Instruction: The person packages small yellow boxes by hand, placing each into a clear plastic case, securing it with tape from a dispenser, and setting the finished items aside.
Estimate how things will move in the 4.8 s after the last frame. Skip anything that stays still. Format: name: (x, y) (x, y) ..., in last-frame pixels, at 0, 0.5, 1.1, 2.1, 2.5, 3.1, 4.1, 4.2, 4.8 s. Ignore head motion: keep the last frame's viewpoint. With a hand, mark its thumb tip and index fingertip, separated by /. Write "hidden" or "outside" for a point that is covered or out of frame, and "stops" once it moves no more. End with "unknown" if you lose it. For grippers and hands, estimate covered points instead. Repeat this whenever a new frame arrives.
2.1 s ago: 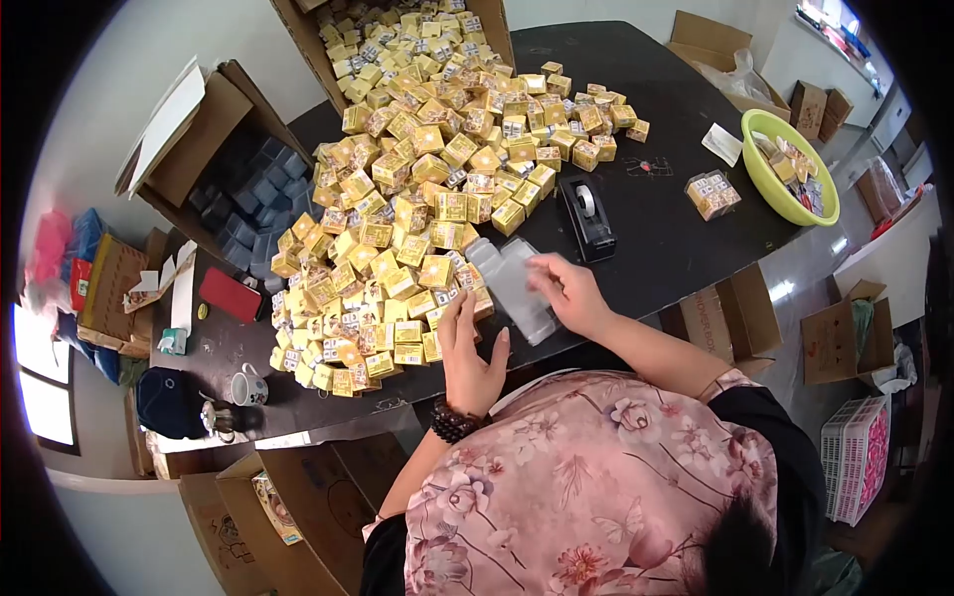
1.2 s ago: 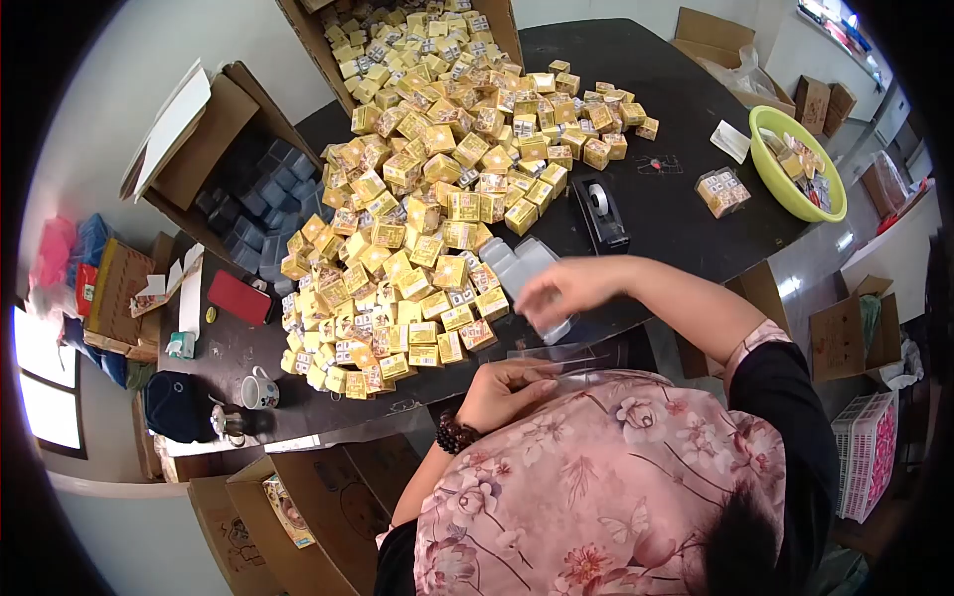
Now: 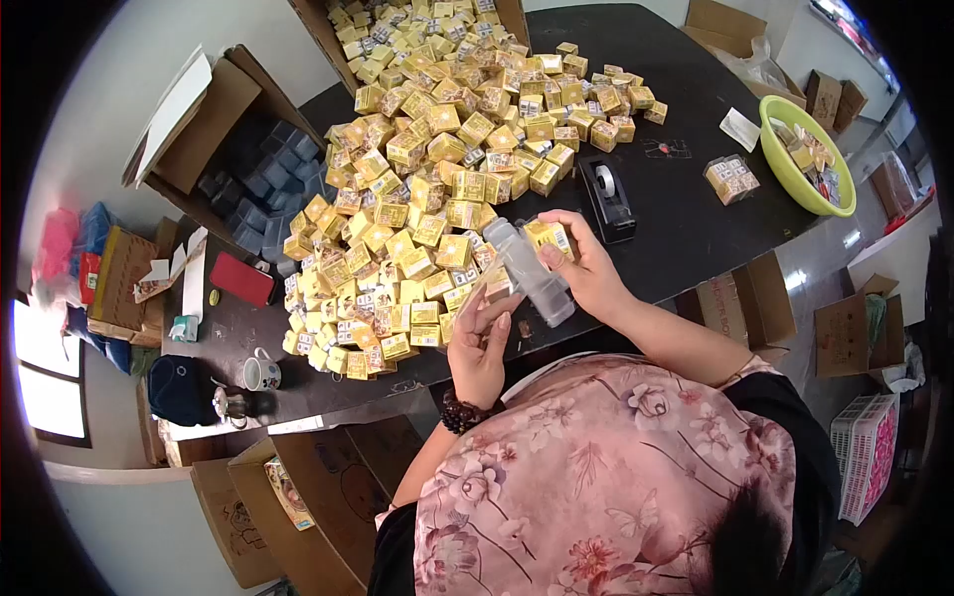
clear plastic case: (496, 294) (496, 301) (501, 295) (502, 286) (522, 268) (532, 328) (518, 328) (517, 329) (485, 346)
small yellow box: (549, 241) (536, 262) (535, 263) (519, 266) (530, 259) (527, 311) (515, 306) (514, 306) (474, 320)
left hand: (506, 317)/(486, 284) (507, 324)/(492, 290) (505, 327)/(495, 290) (511, 323)/(507, 301) (524, 333)/(536, 313) (525, 333)/(506, 291) (508, 319)/(502, 286) (505, 321)/(497, 289) (466, 333)/(475, 312)
right hand: (542, 252)/(544, 219) (537, 273)/(527, 236) (548, 275)/(533, 233) (533, 282)/(539, 236) (545, 263)/(548, 227) (537, 305)/(526, 286) (527, 304)/(515, 298) (524, 307)/(509, 295) (536, 144)/(530, 137)

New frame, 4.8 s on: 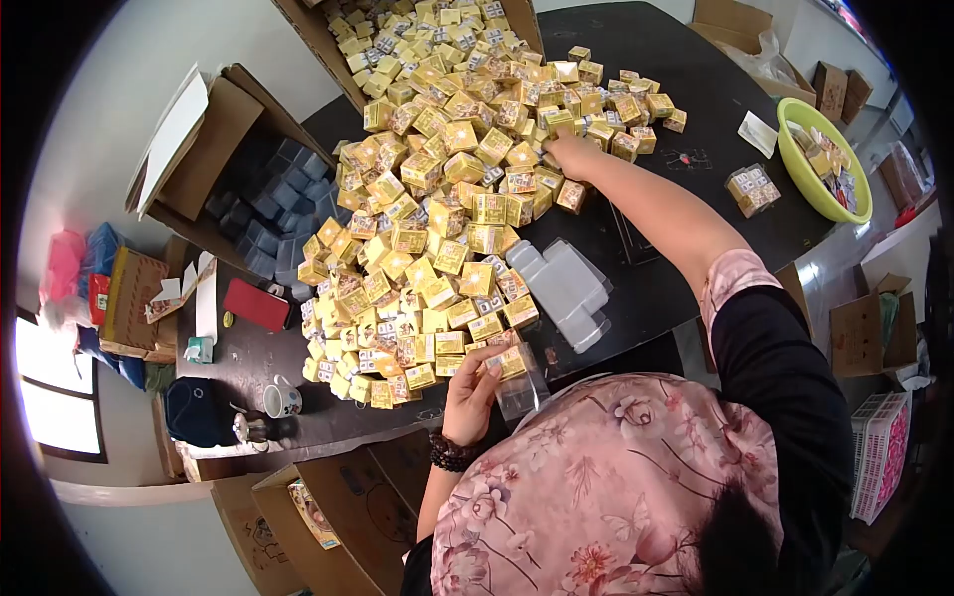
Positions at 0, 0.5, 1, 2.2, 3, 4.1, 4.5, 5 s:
clear plastic case: (516, 381) (484, 415) (507, 367) (536, 338) (546, 346) (574, 365) (586, 385) (593, 364)
small yellow box: (507, 364) (466, 408) (509, 386) (540, 350) (541, 359) (582, 384) (592, 400) (595, 384)
small yellow box: (553, 156) (554, 168) (570, 299) (583, 295) (549, 335) (566, 352) (582, 371) (592, 350)
left hand: (496, 369)/(505, 348) (470, 428)/(482, 389) (512, 387)/(503, 350) (563, 353)/(526, 317) (564, 352)/(529, 314) (562, 379)/(560, 318) (551, 349)/(580, 326) (588, 368)/(577, 320)
right hand: (555, 160)/(549, 152) (557, 169)/(549, 158) (583, 277)/(551, 276) (597, 287)/(587, 263) (582, 332)/(577, 321) (596, 348)/(587, 326) (584, 375)/(583, 358) (595, 335)/(585, 329)

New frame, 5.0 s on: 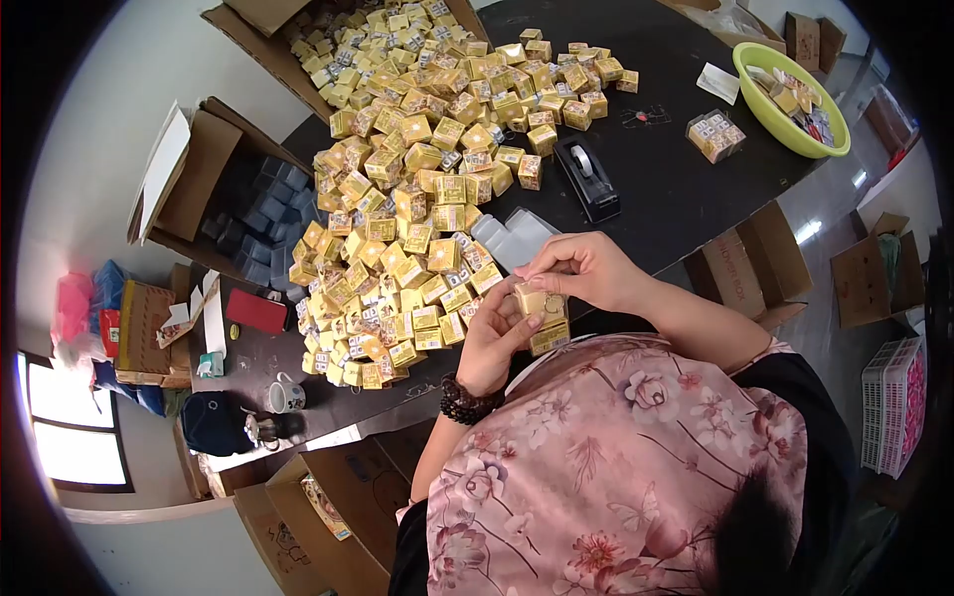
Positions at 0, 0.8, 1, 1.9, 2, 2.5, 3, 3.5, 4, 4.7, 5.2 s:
clear plastic case: (543, 314) (551, 322) (538, 310) (538, 304) (522, 295) (519, 286) (532, 299) (532, 299) (505, 282) (555, 292) (698, 138)
small yellow box: (547, 334) (555, 337) (548, 329) (548, 320) (533, 310) (511, 299) (546, 313) (547, 314) (524, 290) (571, 309) (690, 144)
small yellow box: (540, 301) (547, 311) (531, 299) (529, 294) (515, 286) (523, 281) (522, 289) (520, 287) (490, 275) (541, 282) (707, 131)
left hand: (537, 318)/(526, 275) (525, 298)/(540, 280) (513, 295)/(532, 277) (515, 293)/(524, 270) (508, 290)/(506, 263) (529, 301)/(500, 263) (490, 284)/(509, 262) (490, 284)/(513, 264) (479, 285)/(488, 259) (526, 298)/(537, 270) (546, 310)/(548, 285)
right hand: (537, 284)/(527, 280) (556, 301)/(543, 290) (586, 214)/(586, 191) (610, 210)/(609, 212) (608, 217)/(607, 220) (539, 289)/(545, 300) (599, 186)/(607, 180) (603, 194)/(604, 196) (553, 283)/(558, 287) (580, 277)/(556, 281) (696, 157)/(705, 145)

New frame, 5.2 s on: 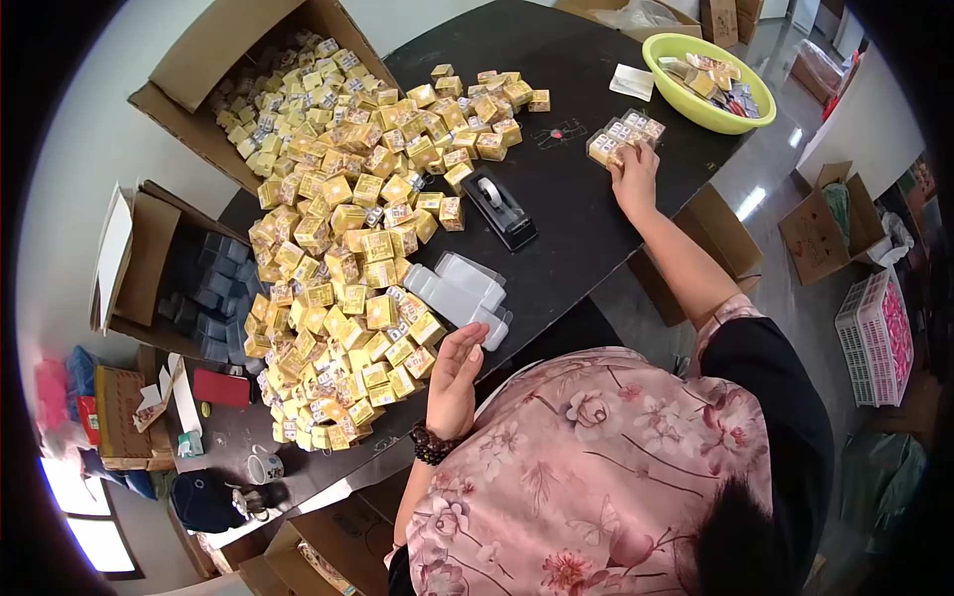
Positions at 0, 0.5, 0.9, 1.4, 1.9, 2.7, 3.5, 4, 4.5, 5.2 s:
small yellow box: (620, 136) (600, 147) stops
clear plastic case: (470, 285) (455, 274) (438, 318) (444, 350) (453, 358) (411, 359) (403, 360) (414, 347) (410, 344) (439, 376)
small yellow box: (452, 213) (452, 213) (452, 213) (452, 213) (452, 213) (450, 297) (450, 291) (455, 310) (439, 321) (447, 356)
left hand: (479, 351)/(477, 326) (465, 361)/(467, 341) (469, 355)/(433, 329) (443, 358)/(424, 351) (478, 382)/(469, 376) (465, 380)/(410, 331) (433, 364)/(402, 338) (433, 368)/(413, 340) (442, 366)/(422, 340) (454, 374)/(425, 333)
right hand: (613, 164)/(621, 150) (462, 288)/(468, 257) (471, 330)/(465, 324) (464, 337)/(457, 332) (511, 373)/(474, 372) (444, 271)/(433, 277) (465, 293)/(443, 260) (466, 307)/(437, 275) (458, 319)/(444, 288) (458, 346)/(444, 330)

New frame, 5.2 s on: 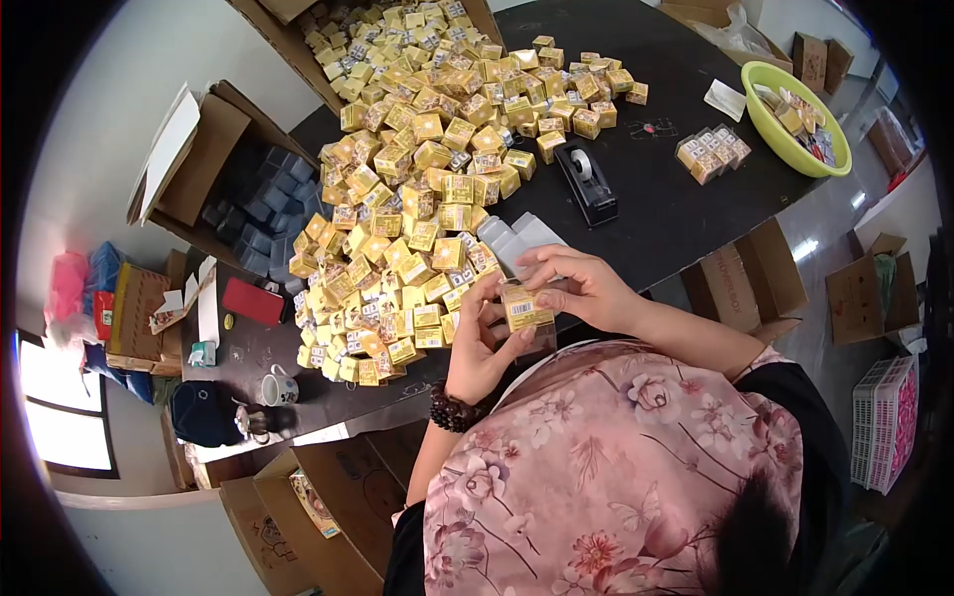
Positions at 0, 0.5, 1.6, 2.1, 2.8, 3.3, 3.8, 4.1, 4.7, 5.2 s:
clear plastic case: (529, 320) (526, 318) (364, 342) (384, 347) (458, 321) (479, 312) (487, 331) (493, 326) (506, 329) (504, 327)
small yellow box: (526, 307) (519, 305) (358, 353) (380, 361) (455, 330) (479, 321) (489, 343) (495, 337) (502, 343) (519, 350)
small yellow box: hidden hidden hidden (389, 288) (479, 266) (489, 278) (499, 311) (505, 296) (509, 317) (497, 318)
left hand: (527, 328)/(507, 280) (524, 321)/(482, 287) (344, 369)/(352, 343) (371, 370)/(374, 341) (484, 332)/(432, 302) (512, 333)/(466, 295) (523, 353)/(471, 294) (522, 345)/(479, 292) (532, 346)/(495, 289) (513, 355)/(494, 293)
right hand: (539, 300)/(529, 280) (523, 287)/(537, 273) (429, 307)/(415, 305) (411, 306)/(385, 301) (488, 302)/(474, 241) (516, 293)/(506, 264) (518, 280)/(515, 281) (521, 268)/(529, 272) (507, 300)/(510, 296) (509, 317)/(492, 294)

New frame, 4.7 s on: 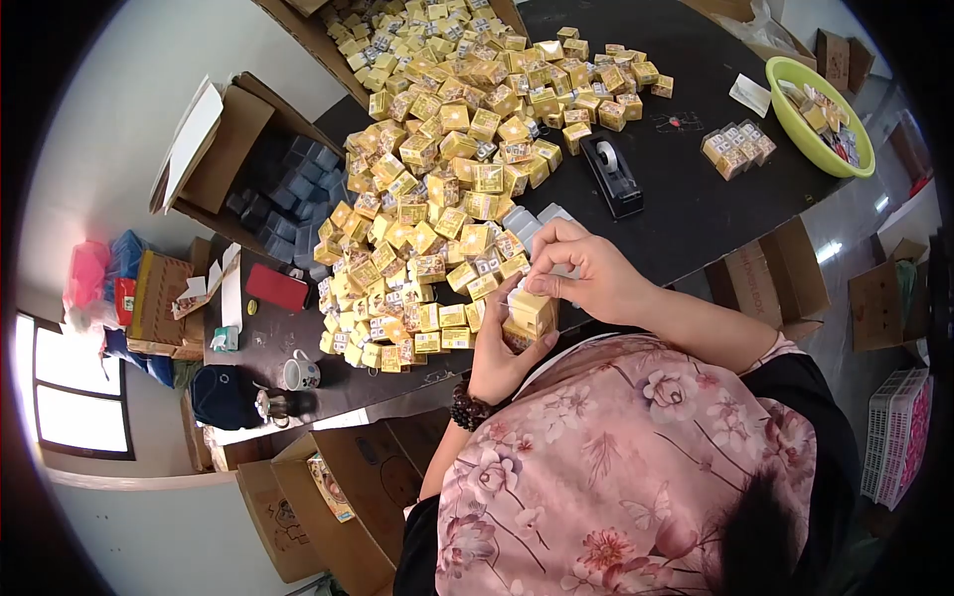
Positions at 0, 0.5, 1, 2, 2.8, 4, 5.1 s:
clear plastic case: (529, 319) (527, 316) (534, 338) (539, 334) (541, 334) stops
small yellow box: (525, 332) (542, 340) (545, 356) (545, 354) (548, 356) (557, 355) (560, 343)
small yellow box: (532, 307) (520, 307) (528, 330) (536, 321) stops
left hand: (554, 337)/(519, 278) (535, 344)/(518, 283) (495, 300)/(532, 281) (546, 335)/(536, 295) (546, 336)/(540, 299) (518, 314)/(546, 304) (532, 331)/(545, 303)
right hand: (531, 290)/(533, 286) (532, 306)/(516, 283) (529, 316)/(524, 309) (536, 311)/(523, 298) (543, 306)/(522, 299) (623, 194)/(630, 177) (629, 214)/(628, 218)

